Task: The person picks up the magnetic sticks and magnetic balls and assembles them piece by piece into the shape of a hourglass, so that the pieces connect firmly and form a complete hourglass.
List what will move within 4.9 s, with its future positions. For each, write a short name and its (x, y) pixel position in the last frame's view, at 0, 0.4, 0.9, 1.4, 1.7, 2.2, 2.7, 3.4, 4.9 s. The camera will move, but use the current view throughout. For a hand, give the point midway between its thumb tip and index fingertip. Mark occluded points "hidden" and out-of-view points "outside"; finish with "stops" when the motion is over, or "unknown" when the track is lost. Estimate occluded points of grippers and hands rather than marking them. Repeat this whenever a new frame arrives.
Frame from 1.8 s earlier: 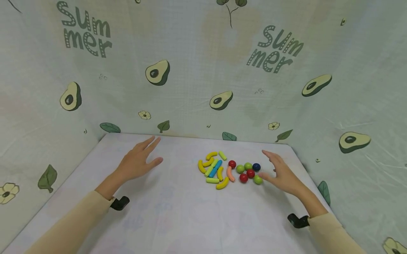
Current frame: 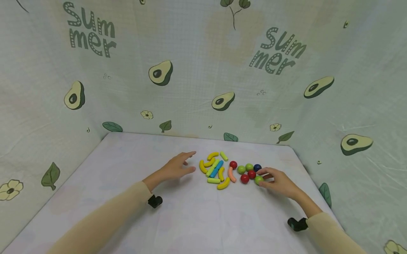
yellow curved magnetic stick: (202, 167) (202, 167) (202, 167) (203, 166) (202, 166) (198, 165) (197, 165) (195, 164) (176, 175)
left hand: (196, 162) (201, 163) (205, 167) (206, 167) (206, 167) (201, 166) (200, 166) (197, 167) (178, 175)

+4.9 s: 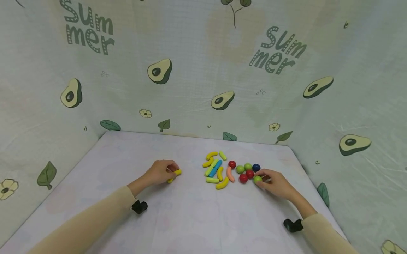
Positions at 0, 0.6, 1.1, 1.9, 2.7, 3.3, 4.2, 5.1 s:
yellow curved magnetic stick: (174, 175) (175, 176) (174, 175) (174, 175) (175, 175) (177, 176) (178, 179) (180, 181)
green magnetic ball: (258, 180) (246, 178) (216, 173) (191, 171) (188, 172) stops
left hand: (176, 175) (176, 175) (177, 175) (177, 174) (177, 174) (179, 175) (181, 176) (185, 173)
right hand: (258, 181) (246, 180) (216, 175) (190, 172) (186, 173) (186, 172) (188, 171) (191, 171)

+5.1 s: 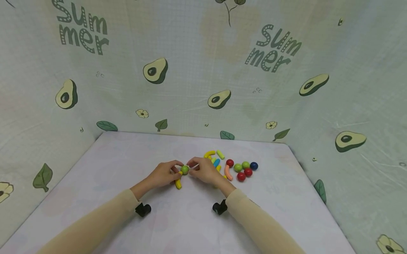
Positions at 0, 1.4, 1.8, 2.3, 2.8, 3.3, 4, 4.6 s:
yellow curved magnetic stick: hidden (220, 183) (219, 185) (217, 185) (216, 184) (212, 179) (198, 167) (195, 168)
right hand: (188, 170) (221, 185) (220, 189) (217, 189) (217, 188) (213, 182) (199, 170) (194, 169)

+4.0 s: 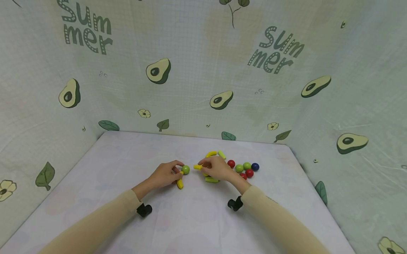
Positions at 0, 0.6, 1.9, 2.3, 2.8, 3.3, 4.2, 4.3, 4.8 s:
yellow curved magnetic stick: (179, 181) (179, 181) (177, 184) (178, 186) (179, 189) stops
green magnetic ball: (185, 170) (185, 170) (177, 171) (175, 171) hidden hidden hidden hidden hidden
yellow curved magnetic stick: (200, 167) (197, 168) (187, 168) (185, 169) stops
right hand: (200, 170) (196, 169) (190, 171) (188, 171) (188, 173) (187, 174) (232, 177) (236, 178) (243, 183)

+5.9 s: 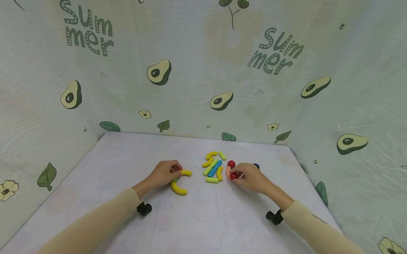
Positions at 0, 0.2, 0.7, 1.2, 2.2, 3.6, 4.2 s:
yellow curved magnetic stick: (178, 190) (178, 190) (179, 189) (179, 189) (179, 190) (189, 192) (189, 193)
green magnetic ball: (174, 181) (175, 180) (175, 180) (175, 180) (175, 180) (177, 190) (177, 190)
red magnetic ball: (234, 176) (227, 174) (212, 172) (199, 173) (194, 173) (189, 172) (188, 172)
right hand: (233, 180) (227, 177) (210, 174) (198, 176) (192, 175) (189, 174) (198, 174)

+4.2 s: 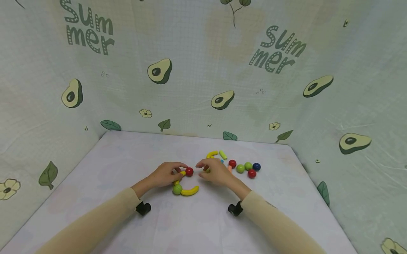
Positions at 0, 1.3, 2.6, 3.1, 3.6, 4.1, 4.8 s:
pink curved magnetic stick: (230, 169) (230, 174) (227, 175) (227, 172) (216, 170) (202, 170) (197, 170)
green magnetic ball: (240, 169) hidden (244, 186) stops
right hand: (198, 173) (230, 175) (228, 178) (226, 175) (213, 173) (200, 173) (196, 171)

